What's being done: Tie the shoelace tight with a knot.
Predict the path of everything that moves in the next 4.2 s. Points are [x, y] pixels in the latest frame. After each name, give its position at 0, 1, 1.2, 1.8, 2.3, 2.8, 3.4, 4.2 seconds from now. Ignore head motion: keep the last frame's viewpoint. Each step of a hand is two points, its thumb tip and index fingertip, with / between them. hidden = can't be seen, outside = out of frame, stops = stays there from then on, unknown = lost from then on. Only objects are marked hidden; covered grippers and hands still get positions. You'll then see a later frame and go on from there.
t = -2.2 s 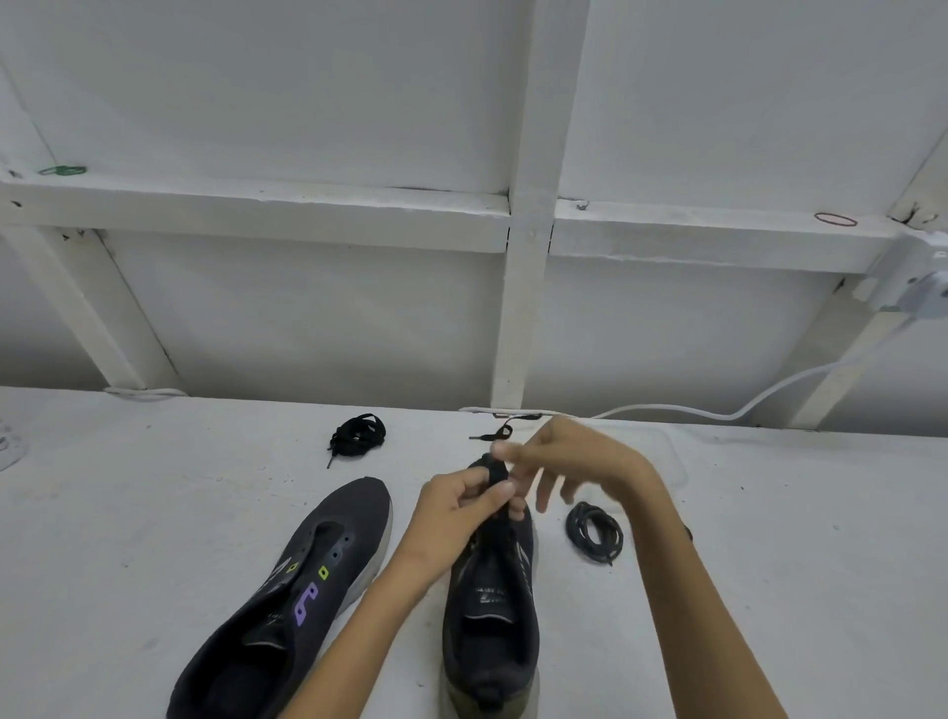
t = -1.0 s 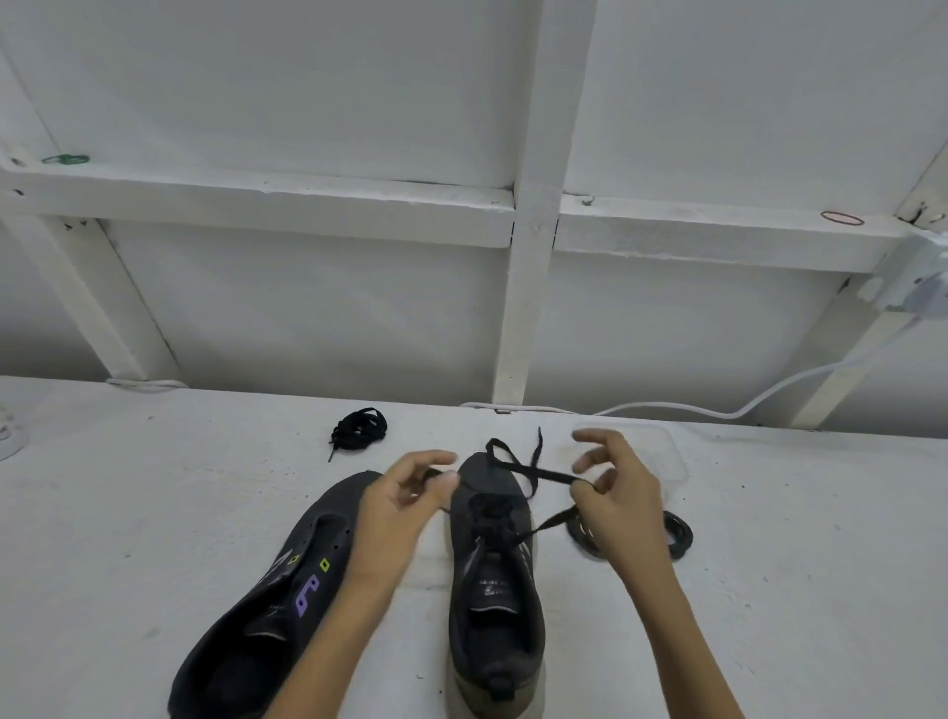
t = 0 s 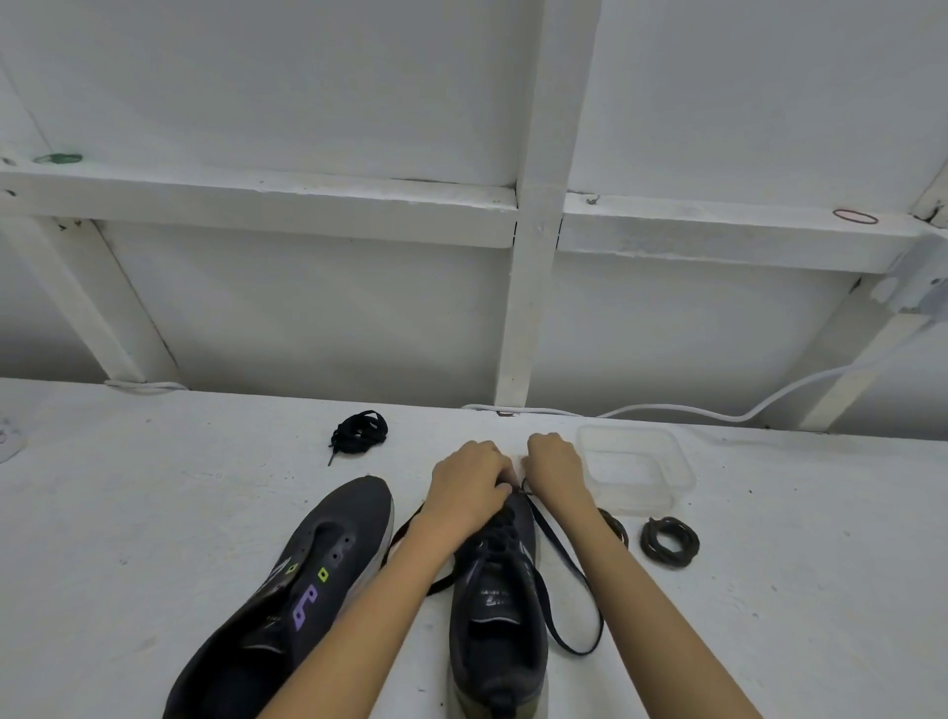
left hand: [505, 474]/[517, 476] [458, 500]/[472, 505] [476, 554]/[480, 551] [518, 578]/[509, 577] [508, 582]/[506, 579] [518, 581]/[516, 582] [522, 584]/[504, 586] [488, 556]/[486, 567]
right hand: [541, 458]/[537, 466] [539, 444]/[525, 437] [546, 499]/[531, 498] [533, 579]/[530, 577] [535, 588]/[529, 586] [531, 557]/[524, 567] [514, 582]/[518, 565] [491, 579]/[493, 576]

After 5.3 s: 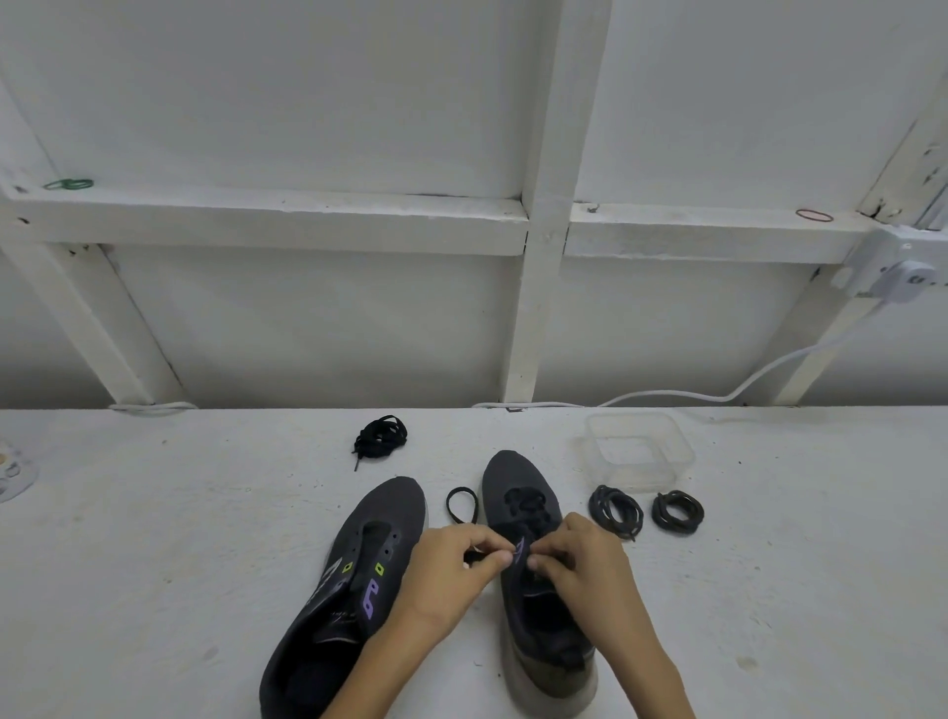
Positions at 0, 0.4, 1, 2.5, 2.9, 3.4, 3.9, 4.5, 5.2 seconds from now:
flat black shoelace: [520, 529] [524, 526] [525, 531] [532, 539] [549, 530] [543, 463] [543, 520] [544, 523] [544, 426]
left hand: [512, 551]/[521, 549] [517, 538]/[527, 534] [516, 554]/[518, 549] [554, 542]/[560, 508] [564, 548]/[568, 530] [558, 537]/[561, 528] [562, 531]/[560, 528] [567, 546]/[563, 545] [557, 550]/[557, 536]
right hand: [525, 549]/[518, 546] [527, 548]/[518, 542] [521, 550]/[514, 550] [545, 530]/[544, 528] [542, 493]/[548, 490] [549, 360]/[554, 338] [527, 507]/[527, 507] [538, 499]/[539, 506] [560, 322]/[556, 320]

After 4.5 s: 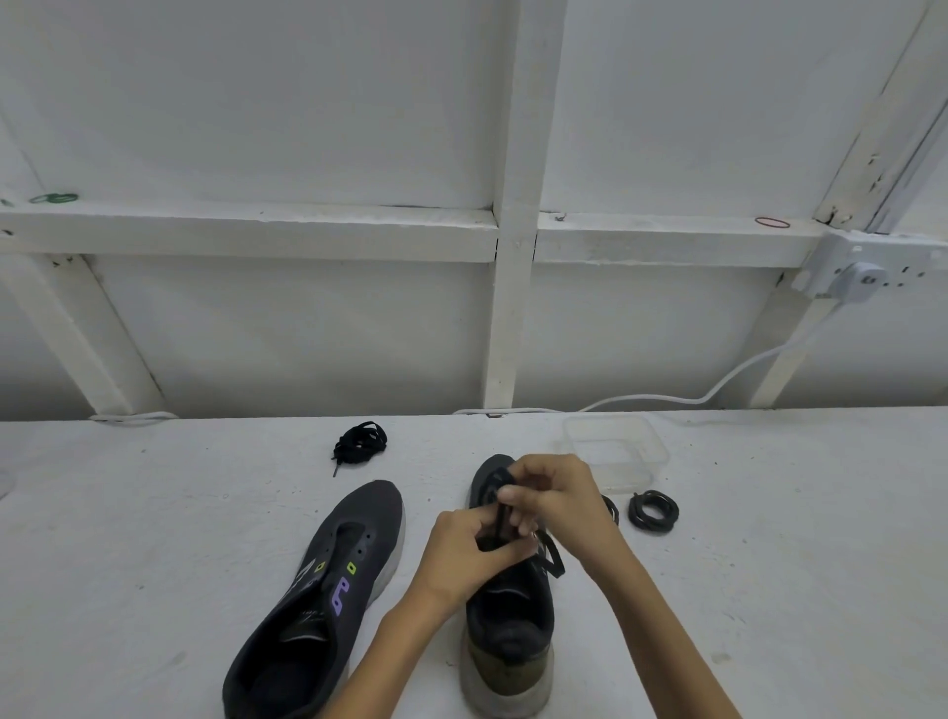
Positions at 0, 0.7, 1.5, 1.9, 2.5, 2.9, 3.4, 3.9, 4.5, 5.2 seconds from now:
flat black shoelace: [511, 516] [507, 418] [503, 557] [503, 529] [503, 535] stops
left hand: [536, 540]/[531, 538] [526, 545]/[526, 530] [442, 526]/[470, 495] [498, 500]/[495, 500] [486, 509]/[484, 517] [477, 507]/[477, 515] [494, 526]/[498, 523] [468, 523]/[473, 530] [470, 516]/[468, 533] [494, 528]/[493, 527]
right hand: [506, 494]/[505, 499] [521, 317]/[516, 315] [630, 610]/[647, 589] [511, 501]/[512, 515] [522, 518]/[524, 522] [527, 511]/[531, 522] [511, 527]/[508, 517] [532, 525]/[537, 538] [527, 523]/[533, 542] [508, 537]/[508, 536]

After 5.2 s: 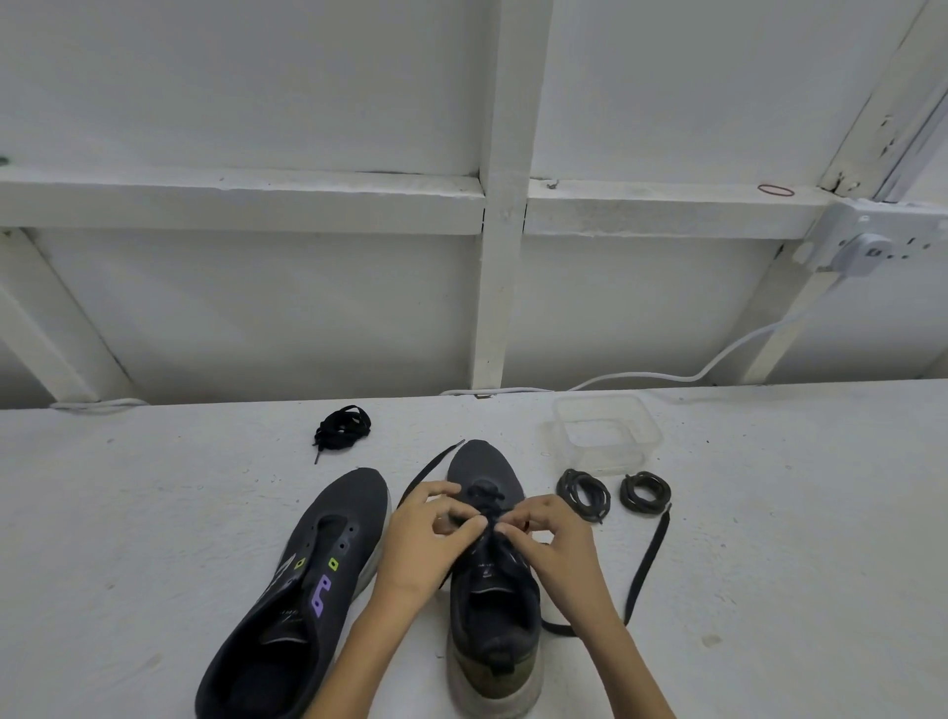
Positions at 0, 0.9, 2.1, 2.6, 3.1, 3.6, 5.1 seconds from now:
left hand: [483, 518]/[482, 517] [463, 505]/[466, 524] [460, 523]/[451, 507] [463, 530]/[473, 543] [482, 518]/[471, 540] [464, 506]/[452, 546] [497, 505]/[485, 502]
right hand: [498, 526]/[497, 526] [517, 518]/[522, 535] [508, 523]/[527, 533] [508, 535]/[511, 543] [495, 520]/[506, 544] [507, 511]/[519, 539] [469, 536]/[487, 553]

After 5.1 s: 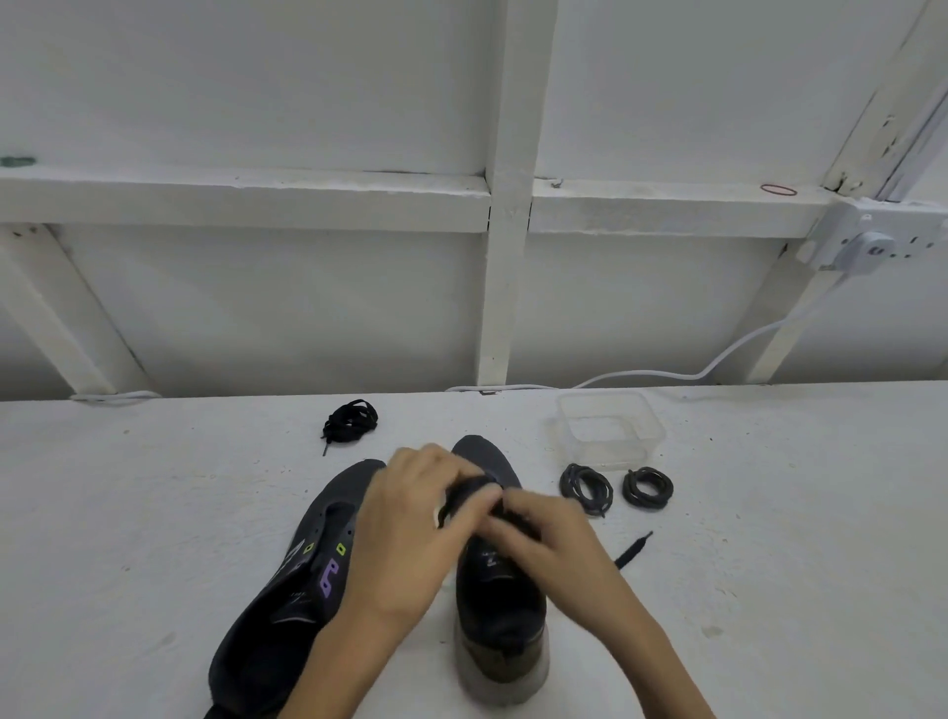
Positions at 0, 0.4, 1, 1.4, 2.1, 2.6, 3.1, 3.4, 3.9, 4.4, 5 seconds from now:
flat black shoelace: [490, 504] [498, 472] [509, 426] [498, 411] [496, 407] [489, 406] [501, 403] [496, 398] [490, 395] [498, 417] [497, 417]
left hand: [499, 488]/[488, 487] [530, 549]/[490, 472] [534, 556]/[500, 482] [531, 558]/[510, 508] [533, 556]/[517, 498] [525, 556]/[518, 494] [485, 412]/[508, 418] [488, 329]/[505, 347] [484, 292]/[496, 335] [480, 349]/[485, 369] [468, 366]/[485, 368]
right hand: [472, 519]/[490, 537] [489, 417]/[501, 453] [491, 330]/[503, 371] [463, 311]/[480, 351] [454, 299]/[470, 338] [444, 295]/[461, 332] [470, 296]/[487, 318] [495, 289]/[497, 280] [477, 334]/[493, 320] [487, 353]/[501, 351] [493, 349]/[488, 365]

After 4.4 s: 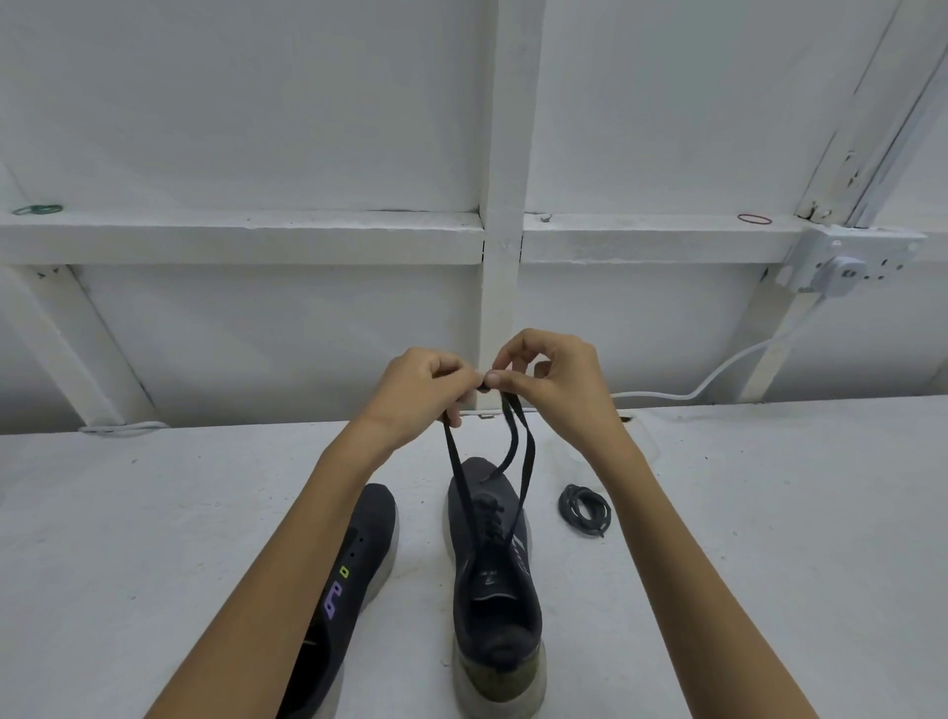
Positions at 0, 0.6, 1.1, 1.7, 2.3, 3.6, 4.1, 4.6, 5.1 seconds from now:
flat black shoelace: [495, 437] [494, 437] [497, 416] [490, 438] [494, 536] [497, 549] [492, 536] [493, 493] [491, 492]
left hand: [476, 373]/[482, 392] [465, 389]/[481, 391] [397, 344]/[384, 375] [461, 397]/[464, 399] [341, 463]/[341, 436] [464, 547]/[451, 565] [417, 463]/[439, 469] [476, 447]/[495, 457] [474, 461]/[493, 440]
right hand: [482, 377]/[496, 374] [488, 373]/[484, 388] [504, 373]/[505, 386] [480, 403]/[483, 403] [586, 560]/[580, 557] [542, 563]/[550, 571] [570, 501]/[563, 517] [515, 453]/[492, 460] [507, 472]/[483, 461]

